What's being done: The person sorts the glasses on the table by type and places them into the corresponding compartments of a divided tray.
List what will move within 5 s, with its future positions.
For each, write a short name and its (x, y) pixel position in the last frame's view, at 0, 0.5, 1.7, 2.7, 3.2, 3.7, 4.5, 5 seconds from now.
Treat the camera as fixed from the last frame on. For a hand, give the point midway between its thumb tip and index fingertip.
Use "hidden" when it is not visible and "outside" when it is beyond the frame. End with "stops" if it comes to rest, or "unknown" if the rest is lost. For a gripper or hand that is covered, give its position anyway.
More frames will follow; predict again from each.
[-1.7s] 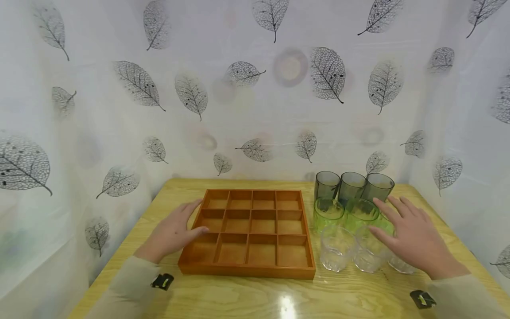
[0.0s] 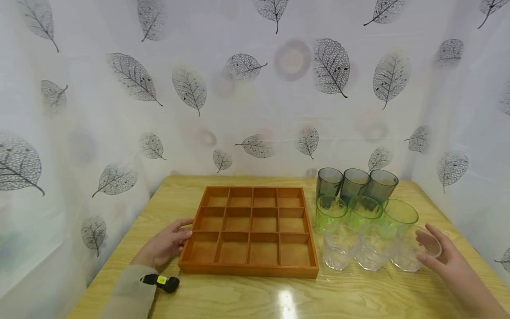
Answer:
clear glass: (414, 249) (414, 250) (415, 248) (394, 212) (345, 198) (299, 184) (246, 180) (242, 189)
right hand: (424, 237) (417, 240) (421, 240) (397, 208) (347, 191) (301, 176) (247, 171) (242, 181)

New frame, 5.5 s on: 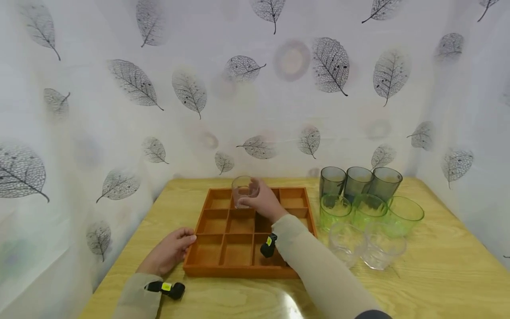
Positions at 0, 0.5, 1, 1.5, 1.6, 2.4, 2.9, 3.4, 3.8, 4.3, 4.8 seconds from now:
right hand: (245, 188) (244, 191) (247, 189) (254, 172) (259, 171) (349, 188) (389, 212) (390, 229) (387, 233) (382, 240) (382, 241)

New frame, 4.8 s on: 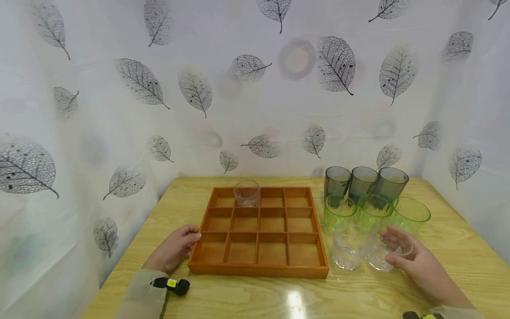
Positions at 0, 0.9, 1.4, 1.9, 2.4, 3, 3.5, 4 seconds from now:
clear glass: (387, 247) (394, 240) (401, 225) (390, 213) (365, 200) (329, 188) (297, 179) (274, 177)
right hand: (388, 241) (395, 233) (403, 220) (393, 207) (366, 194) (330, 181) (298, 170) (276, 166)

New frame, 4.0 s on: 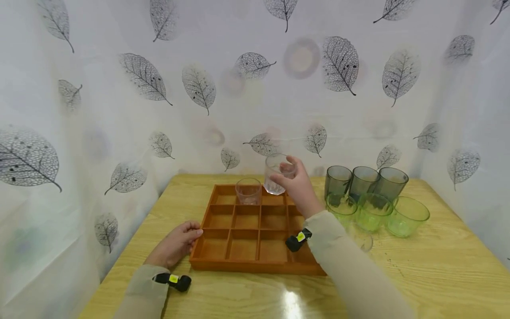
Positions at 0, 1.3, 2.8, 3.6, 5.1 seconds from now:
clear glass: (278, 175) (276, 189) stops
right hand: (279, 164) (276, 185) (277, 185) (288, 170) (361, 210)

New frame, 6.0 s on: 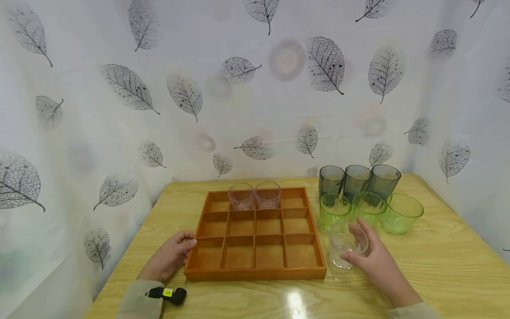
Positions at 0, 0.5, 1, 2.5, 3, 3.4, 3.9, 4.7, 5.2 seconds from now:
clear glass: (347, 245) (347, 245) (347, 244) (345, 229) (326, 206) (313, 189) (300, 181) (292, 190) (293, 193)
right hand: (351, 232) (348, 236) (348, 237) (347, 219) (329, 198) (316, 180) (302, 172) (295, 181) (295, 185)

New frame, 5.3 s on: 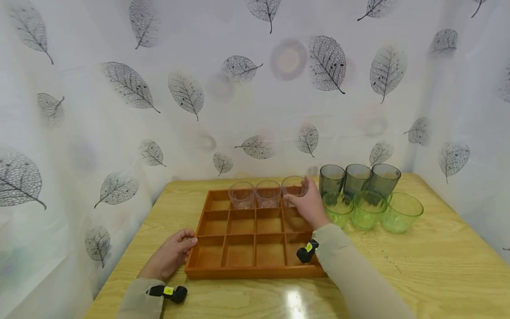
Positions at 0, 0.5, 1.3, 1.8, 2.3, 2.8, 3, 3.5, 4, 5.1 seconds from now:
right hand: (296, 185) (297, 184) (296, 183) (303, 177) (320, 170) (362, 170) (378, 172) (410, 182) (417, 195) (405, 206)

